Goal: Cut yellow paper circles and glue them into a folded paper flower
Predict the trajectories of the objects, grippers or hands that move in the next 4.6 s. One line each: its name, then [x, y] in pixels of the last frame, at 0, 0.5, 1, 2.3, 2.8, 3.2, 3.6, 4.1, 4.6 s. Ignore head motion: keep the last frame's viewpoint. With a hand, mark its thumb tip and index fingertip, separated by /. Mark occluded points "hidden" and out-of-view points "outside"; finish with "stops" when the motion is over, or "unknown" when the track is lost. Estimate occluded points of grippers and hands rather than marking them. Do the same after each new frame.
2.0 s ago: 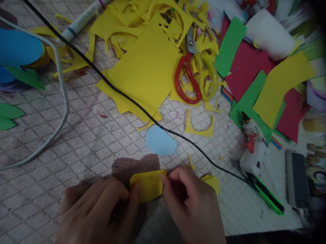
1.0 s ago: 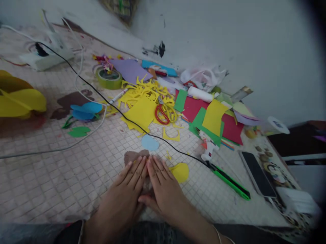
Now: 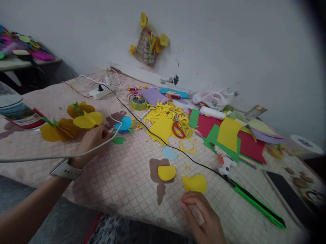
folded yellow paper semicircle: [167, 173] [167, 173] [167, 173] [167, 173] [167, 173] [158, 164] [150, 156] [142, 153] [142, 153]
green paper rectangle: [194, 118] [194, 118] [194, 118] [194, 118] [194, 118] [195, 115] [212, 98] [163, 173] [162, 167]
left hand: [112, 134]/[108, 137] [148, 173]/[147, 183] [167, 191]/[164, 198] unknown
right hand: [187, 205]/[184, 207] [171, 192]/[166, 185] [178, 194]/[175, 195] [254, 218]/[264, 238] [200, 126]/[203, 128] [191, 125]/[191, 122] [217, 101]/[214, 101] [168, 200]/[168, 202] [169, 198]/[169, 197]

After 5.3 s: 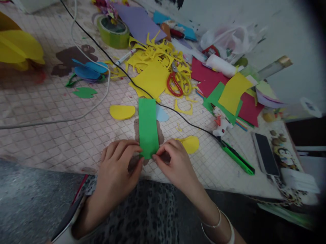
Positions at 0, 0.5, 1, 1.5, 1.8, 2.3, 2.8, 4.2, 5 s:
green paper rectangle: [148, 128] [150, 122] [152, 119] stops
left hand: [141, 158]/[143, 153] [149, 171]/[159, 153] [155, 170]/[160, 149] [154, 170]/[160, 151] [155, 169]/[161, 149] [155, 168]/[160, 151] [155, 169]/[161, 150] [155, 170]/[160, 149] [152, 166]/[155, 155]
right hand: [155, 155]/[158, 158] [161, 149]/[164, 152] [163, 144]/[168, 146] [164, 144]/[168, 146] [163, 144]/[168, 146] [163, 144]/[168, 146] [166, 143]/[168, 144] [168, 162]/[164, 146] [170, 162]/[166, 146]

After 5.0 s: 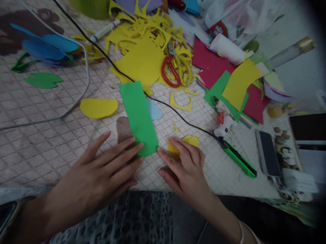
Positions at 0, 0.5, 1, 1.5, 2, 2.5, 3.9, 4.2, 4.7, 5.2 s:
stack of yellow paper circles: [185, 144] [185, 144] [193, 148] [186, 152] [187, 148] stops
green paper rectangle: [139, 119] [138, 119] [138, 119] [139, 119] [155, 129] [151, 136] [135, 140] [134, 140] [134, 140] [160, 142]
green and black utility knife: [239, 160] [239, 160] [239, 160] [239, 160] [237, 154] [241, 196] [174, 199] [168, 197] [172, 197] [198, 197]
right hand: [162, 170]/[158, 150] [153, 179]/[148, 157] [187, 177]/[183, 163] [186, 170]/[182, 157] [235, 159]/[240, 149] [246, 208]/[243, 195] [182, 214]/[180, 199] [176, 212]/[175, 197] [177, 212]/[179, 197] [203, 218]/[203, 200]

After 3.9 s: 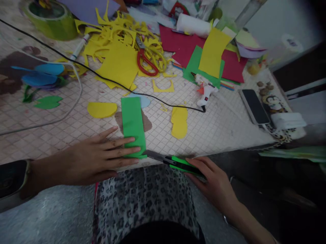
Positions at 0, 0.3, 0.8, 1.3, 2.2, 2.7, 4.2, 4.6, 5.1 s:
green paper rectangle: [133, 127] [133, 127] [133, 128] [154, 122] [151, 124] stops
green and black utility knife: [181, 165] [176, 165] [179, 164] [200, 158] [189, 173] [187, 173] [182, 178] stops
left hand: [122, 175]/[140, 163] [119, 175]/[138, 164] [127, 177]/[144, 161] [148, 171]/[162, 153] [153, 179]/[156, 158] [153, 172]/[157, 156] [149, 179]/[158, 163] [148, 180]/[151, 160] [141, 172]/[149, 156]
right hand: [189, 171]/[185, 162] [183, 171]/[181, 161] [184, 171]/[183, 161] [206, 169]/[204, 158] [195, 186]/[193, 176] [193, 186]/[190, 175] [188, 191]/[184, 181] [188, 191]/[185, 180] [184, 191]/[182, 180]

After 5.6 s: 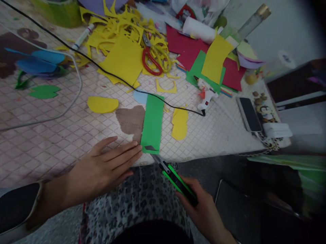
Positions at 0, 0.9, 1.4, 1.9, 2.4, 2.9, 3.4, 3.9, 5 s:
green paper rectangle: [153, 123] [152, 124] [153, 123] [156, 122] [157, 122] [157, 122] [157, 122] [160, 120] [160, 120]
green and black utility knife: [176, 179] [174, 184] [177, 180] [179, 177] [179, 180] [177, 180] [177, 179] [194, 162] [178, 150]
thin green paper sliver: hidden hidden hidden hidden hidden hidden [158, 151] [177, 137] [160, 137]
left hand: [134, 170]/[145, 155] [135, 169]/[145, 154] [129, 165]/[145, 155] [138, 168]/[152, 154] [137, 165]/[152, 154] [136, 167]/[154, 155] [154, 155]/[156, 148] [172, 137]/[168, 140] [155, 136]/[153, 145]
right hand: [179, 193]/[177, 181] [176, 199]/[174, 185] [179, 195]/[177, 182] [181, 192]/[179, 179] [181, 195]/[179, 182] [179, 195]/[177, 182] [181, 192]/[178, 180] [201, 174]/[198, 163] [172, 155]/[164, 148]

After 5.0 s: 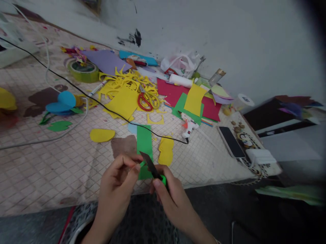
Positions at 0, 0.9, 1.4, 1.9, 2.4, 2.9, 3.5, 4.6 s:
green and black utility knife: [159, 176] [159, 180] [164, 174] [161, 183] [161, 186] [164, 179] [163, 183] [167, 187]
right hand: [153, 181]/[148, 174] [152, 181]/[148, 184] [160, 173]/[155, 174] [154, 182]/[149, 182] [155, 186]/[149, 185] [160, 178]/[154, 176] [157, 181]/[151, 180] [161, 184]/[155, 182]

